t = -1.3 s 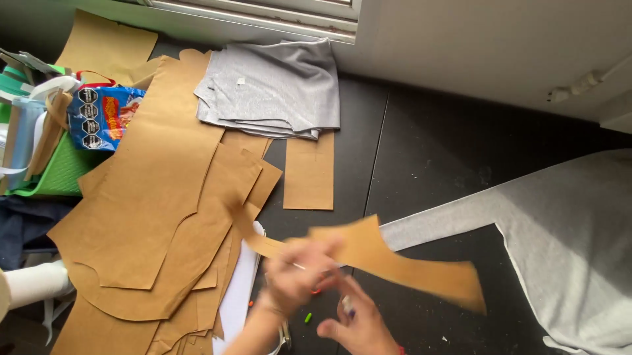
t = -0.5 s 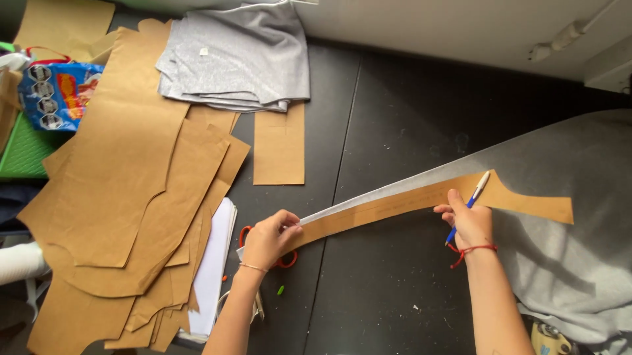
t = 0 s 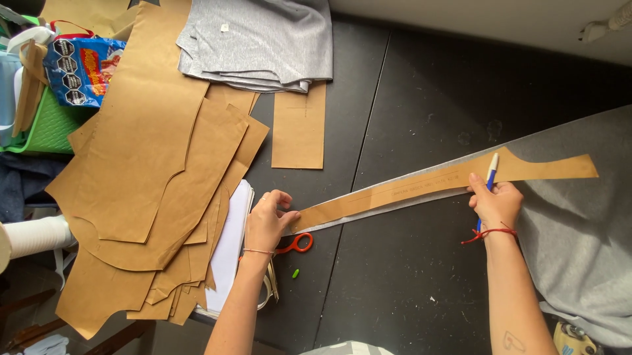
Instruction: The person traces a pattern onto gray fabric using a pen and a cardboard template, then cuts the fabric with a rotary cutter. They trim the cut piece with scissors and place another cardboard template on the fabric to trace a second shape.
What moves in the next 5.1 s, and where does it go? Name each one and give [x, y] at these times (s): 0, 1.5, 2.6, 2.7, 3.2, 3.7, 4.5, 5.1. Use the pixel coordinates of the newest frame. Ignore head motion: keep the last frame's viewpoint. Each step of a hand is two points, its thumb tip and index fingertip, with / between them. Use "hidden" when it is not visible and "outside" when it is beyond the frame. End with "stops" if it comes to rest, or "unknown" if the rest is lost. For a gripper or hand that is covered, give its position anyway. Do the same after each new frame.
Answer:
blue and white pen: [489, 184] [509, 182] [504, 177] [500, 175] [583, 186] [550, 171] [613, 195] [604, 200]
left hand: [298, 215]/[289, 204] [293, 216]/[288, 214] [326, 215]/[337, 204] [380, 205]/[397, 196] [498, 199]/[502, 167] [514, 204]/[518, 166] [526, 190]/[545, 174] [509, 166]/[524, 170]
right hand: [474, 175]/[476, 189] [484, 169]/[498, 183] [488, 170]/[514, 158] [487, 169]/[510, 157] [592, 168]/[566, 161] [533, 160]/[534, 159] [601, 175]/[598, 178] [584, 188]/[581, 187]

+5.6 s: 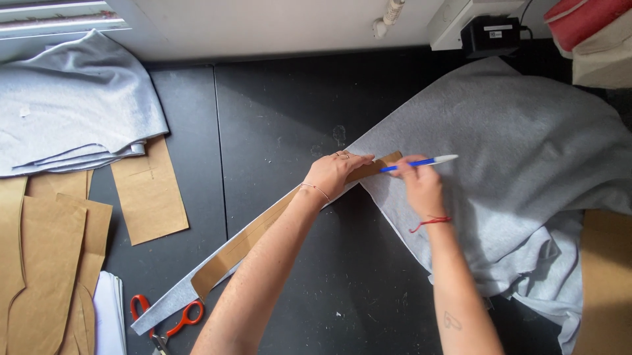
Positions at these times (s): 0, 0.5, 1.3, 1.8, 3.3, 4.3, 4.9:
long curved cardboard template: [272, 217] [273, 216] [270, 225] [273, 223] [300, 200] [289, 206] [288, 208]
blue and white pen: [419, 164] [417, 163] [360, 181] [383, 166] [192, 259] [229, 250] [348, 174]
left hand: [347, 172]/[370, 161] [350, 173]/[374, 160] [320, 191]/[321, 189] [309, 192]/[320, 188] [234, 294]/[213, 275] [155, 311]/[168, 302] [162, 310]/[180, 293]
right hand: [398, 162]/[397, 164] [399, 164]/[397, 165] [337, 185]/[335, 190] [355, 170]/[354, 177] [143, 301]/[144, 305] [172, 298]/[173, 292] [310, 198]/[313, 193]

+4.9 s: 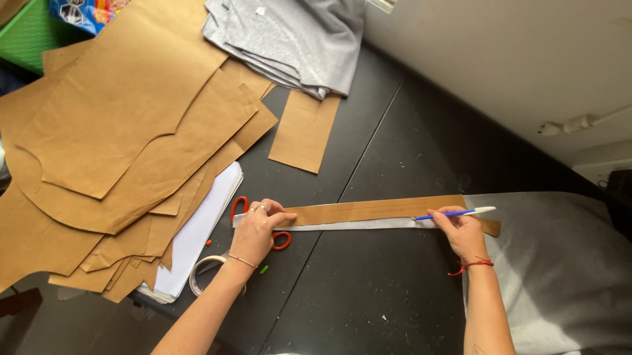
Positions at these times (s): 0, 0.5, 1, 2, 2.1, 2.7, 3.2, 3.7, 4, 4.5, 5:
long curved cardboard template: [380, 209] [383, 187] [292, 132] stops
blue and white pen: [454, 214] [403, 334] stops
green electric rotary cutter: hidden outside [511, 330] [510, 188] [512, 183] [527, 193] [543, 235] [576, 260] [594, 251] [592, 237] [584, 222]
left hand: [270, 223]/[293, 219] [300, 195]/[294, 195] [316, 213]/[333, 197] [459, 206]/[459, 207] [458, 203]/[461, 206] [460, 202]/[463, 205] [458, 205]/[463, 208] [494, 253]/[510, 235] [499, 253]/[515, 235] [499, 253]/[517, 235] [503, 252]/[509, 241]
right hand: [436, 213]/[437, 211] outside unknown

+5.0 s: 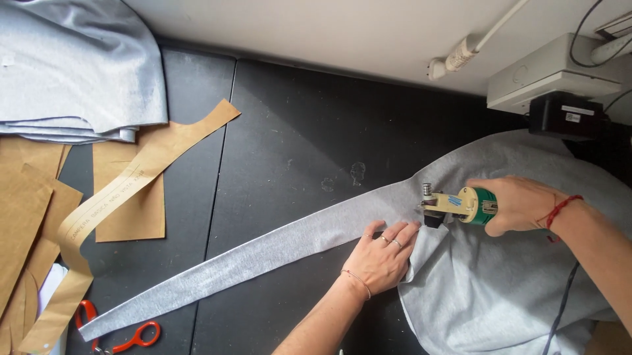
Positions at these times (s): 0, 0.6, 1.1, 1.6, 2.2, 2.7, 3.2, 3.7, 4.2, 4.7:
green electric rotary cutter: [479, 206] [477, 208] [460, 211] [438, 217] [410, 215] [348, 272] [280, 336] outside outside outside
long gray fabric strip: hidden hidden hidden hidden [263, 253] [318, 246] [326, 289] [262, 315] [253, 299] [282, 321]
left hand: [410, 256]/[415, 238] [408, 255]/[416, 239] [410, 255]/[418, 239] [406, 254]/[417, 241] [405, 255]/[408, 250] [452, 294]/[471, 249] [240, 335]/[258, 318] [157, 334]/[150, 314] [158, 328]/[156, 310] [142, 323]/[129, 300]
right hand: [493, 232]/[470, 206] [489, 235]/[466, 208] [471, 237]/[447, 208] [447, 242]/[434, 220] [408, 235]/[409, 222] unknown

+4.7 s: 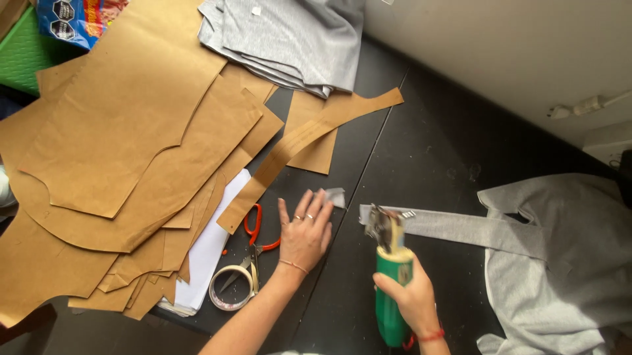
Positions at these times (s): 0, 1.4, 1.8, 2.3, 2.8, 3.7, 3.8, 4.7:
green electric rotary cutter: [394, 271] hidden outside outside outside outside outside [404, 319]
long gray fabric strip: [474, 230] [389, 303] [424, 251] [435, 250] [419, 251] [409, 246] stops
small gray fabric scrap: [335, 197] [321, 192] stops
left hand: [328, 223]/[332, 201] [456, 252]/[452, 242] [431, 170]/[456, 165] [368, 335]/[369, 337] [348, 343]/[359, 350] [344, 347]/[347, 350] [344, 347]/[346, 350] [352, 345]/[348, 345]

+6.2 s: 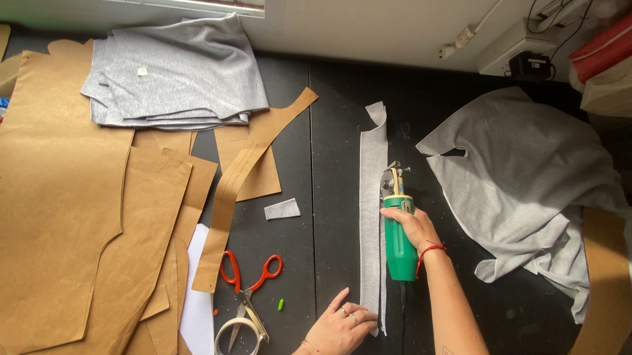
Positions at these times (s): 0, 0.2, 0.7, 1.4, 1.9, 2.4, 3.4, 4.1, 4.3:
green electric rotary cutter: [399, 215] [399, 206] [399, 184] [399, 241] [401, 230] [396, 218] [393, 181] [401, 159] [404, 154]
long gray fabric strip: [370, 217] [370, 216] [369, 215] [366, 231] [367, 224] [364, 220] [361, 219] [360, 213] [362, 211]
left hand: [368, 326]/[374, 324] [370, 325]/[375, 324] [369, 334]/[376, 325] [353, 189]/[348, 182] [362, 139]/[369, 119] [363, 159]/[382, 141] [368, 168]/[380, 144] stops
right hand: [384, 211]/[386, 218] [385, 202]/[387, 210] [385, 180]/[387, 191] [384, 233]/[387, 233] [388, 227]/[391, 228] [382, 212]/[384, 217] [365, 173]/[380, 185] [376, 151]/[389, 167] [378, 146]/[393, 161]

